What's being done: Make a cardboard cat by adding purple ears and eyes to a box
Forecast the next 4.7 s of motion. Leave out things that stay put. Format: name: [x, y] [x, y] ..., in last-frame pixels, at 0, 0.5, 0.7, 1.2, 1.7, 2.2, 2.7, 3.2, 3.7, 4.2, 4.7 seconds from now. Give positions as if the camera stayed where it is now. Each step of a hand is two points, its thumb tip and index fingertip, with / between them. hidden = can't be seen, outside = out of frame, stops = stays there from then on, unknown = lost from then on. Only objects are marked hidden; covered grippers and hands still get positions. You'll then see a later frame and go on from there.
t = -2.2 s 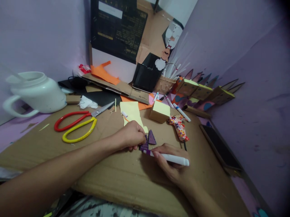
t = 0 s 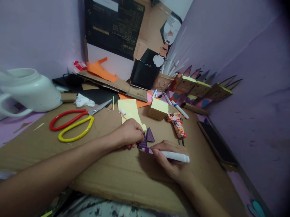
white marker with purple tip: [167, 155] [180, 148] [174, 150] [171, 150] [183, 143] [172, 137] [177, 133] [177, 134] [207, 137] [184, 147] [184, 146]
purple cardboard triangle ear: [143, 143] [143, 143] [142, 143] [142, 143] [143, 142] [149, 138] [153, 136] [159, 132] stops
purple cardboard triangle ear: [150, 136] [150, 136] [150, 136] [150, 136] [150, 136] [152, 135] [157, 132] hidden hidden hidden hidden
left hand: [142, 140]/[143, 143] [142, 140]/[143, 142] [143, 140]/[144, 143] [143, 140]/[143, 143] [144, 138]/[145, 140] [148, 135]/[149, 137] [153, 133]/[153, 131] [162, 141]/[158, 139] [155, 138]/[151, 138] stops
right hand: [154, 150]/[149, 153] [167, 141]/[163, 147] [162, 145]/[157, 148] [160, 145]/[156, 149] [171, 137]/[167, 135] [159, 140]/[160, 128] [164, 136]/[168, 126] [164, 134]/[170, 125] [201, 132]/[189, 127] [172, 143]/[168, 144] [172, 141]/[168, 140]

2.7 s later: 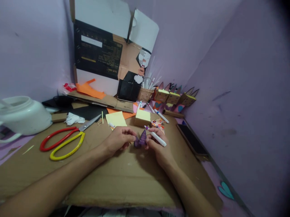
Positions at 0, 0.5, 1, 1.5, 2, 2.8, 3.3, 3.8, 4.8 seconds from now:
white marker with purple tip: [156, 136] [156, 137] [174, 136] [160, 146] [159, 146] [170, 141] [166, 140] [166, 141] [161, 144]
purple cardboard triangle ear: [137, 142] [142, 138] stops
left hand: [137, 139]/[137, 138] [144, 145]/[142, 144] [140, 143]/[137, 144] stops
right hand: [146, 141]/[149, 132] [146, 139]/[150, 131] [169, 133]/[163, 131] [152, 145]/[149, 146] [151, 144]/[148, 143] [161, 137]/[159, 137] [158, 138]/[156, 137] [159, 138]/[156, 138] [154, 142]/[151, 142]

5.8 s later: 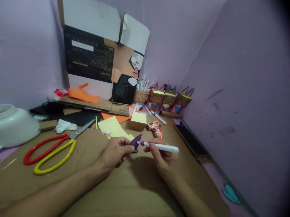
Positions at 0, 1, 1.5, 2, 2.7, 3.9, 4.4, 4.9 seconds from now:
white marker with purple tip: [159, 146] [160, 146] [160, 145] [158, 146] [159, 143] hidden [146, 143] [146, 143]
purple cardboard triangle ear: [135, 143] [135, 143] [135, 144] [135, 143] [132, 140] [125, 136] [130, 138] [134, 140]
purple cardboard triangle ear: hidden hidden hidden hidden [133, 149] [132, 143] [133, 148] [133, 148]
left hand: [136, 147]/[132, 149] [135, 147]/[132, 149] [135, 146]/[132, 149] [135, 146]/[132, 149] [133, 142]/[129, 145] [125, 137]/[122, 144] unknown
right hand: [150, 145]/[147, 144] [151, 143]/[148, 146] [152, 143]/[149, 143] [151, 144]/[148, 143] [152, 142]/[149, 137] [131, 133]/[132, 126] [131, 142]/[131, 133] [140, 144]/[136, 125]

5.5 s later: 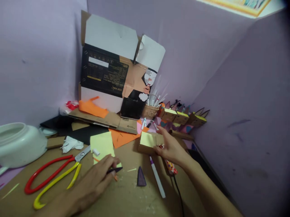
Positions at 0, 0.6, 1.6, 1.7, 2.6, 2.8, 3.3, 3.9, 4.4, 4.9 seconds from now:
white marker with purple tip: [157, 177] [157, 177] [157, 177] [157, 177] [159, 178] [163, 174] [152, 176] [151, 182] [152, 187] [157, 170]
purple cardboard triangle ear: [116, 170] [134, 135] [124, 130] [122, 128] [118, 142] [121, 138] stops
small cardboard box with yellow top: [151, 143] [133, 152] [136, 153] stops
small white marker cap: [96, 153] [96, 153] [96, 153] [96, 153] [96, 153] [96, 153] [98, 147] [127, 167] [133, 178] [139, 163]
left hand: [117, 172]/[118, 172] [137, 137]/[133, 136] [130, 134]/[126, 131] [127, 132]/[122, 129] [118, 139]/[119, 134] [98, 132]/[97, 132] [100, 147]/[99, 149] [129, 166]/[130, 169] [134, 177]/[137, 183] [135, 165]/[141, 156]
right hand: [157, 146]/[156, 127] [136, 165]/[136, 133] [172, 150]/[171, 147] [176, 153]/[177, 156] [157, 174]/[155, 172] [160, 168]/[159, 167] [150, 174]/[145, 169] [149, 184]/[144, 177] [148, 186]/[142, 182] [155, 167]/[150, 166]

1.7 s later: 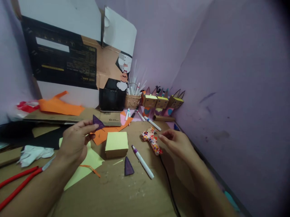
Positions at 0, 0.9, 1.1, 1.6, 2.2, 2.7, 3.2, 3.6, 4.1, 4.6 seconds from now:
white marker with purple tip: [143, 162] [144, 163] [148, 158] [132, 162] [130, 168] [132, 173] [136, 156] [134, 115] stops
purple cardboard triangle ear: [98, 123] [97, 138] [101, 133] [101, 133] [101, 133] [101, 133] [101, 133] [101, 133] [101, 133] [104, 134]
floral patterned glue gun: [151, 139] [151, 139] [151, 139] [151, 139] [151, 139] [151, 139] [151, 139] [151, 139] [151, 138] [158, 127]
small white marker cap: [93, 150] [93, 150] [93, 150] [71, 149] [105, 160] [113, 169] [119, 153] [126, 110] hidden hidden
left hand: [101, 125]/[95, 123] [93, 135]/[95, 130] [63, 133]/[63, 132] [72, 150]/[72, 151] [106, 161]/[110, 164] [113, 171]/[118, 175] [113, 157]/[120, 147] [98, 142]/[100, 139] [87, 123]/[88, 124] [102, 135]/[106, 136]
right hand: [158, 135]/[160, 138] [142, 160]/[141, 159] [145, 153]/[145, 153] [132, 162]/[128, 158] [132, 172]/[124, 167] [130, 174]/[125, 172] [137, 154]/[132, 154] [141, 115]/[137, 111] [150, 147]/[156, 143] [156, 140]/[155, 134]

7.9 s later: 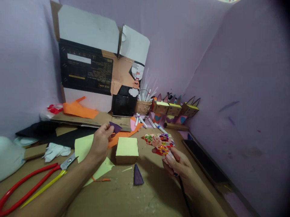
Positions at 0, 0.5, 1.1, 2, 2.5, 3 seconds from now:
purple cardboard triangle ear: [115, 128] [109, 142] stops
small cardboard box with yellow top: [127, 150] [127, 150] [128, 151] [133, 151] stops
floral patterned glue gun: [161, 145] [161, 145] [168, 143] [158, 153] [152, 158] [152, 159]
left hand: [117, 127]/[117, 129] [108, 136]/[108, 134] [126, 161]/[126, 137] [126, 162]/[130, 137] stops
right hand: [165, 153]/[156, 152] [164, 152]/[157, 156] [168, 153]/[158, 147] unknown

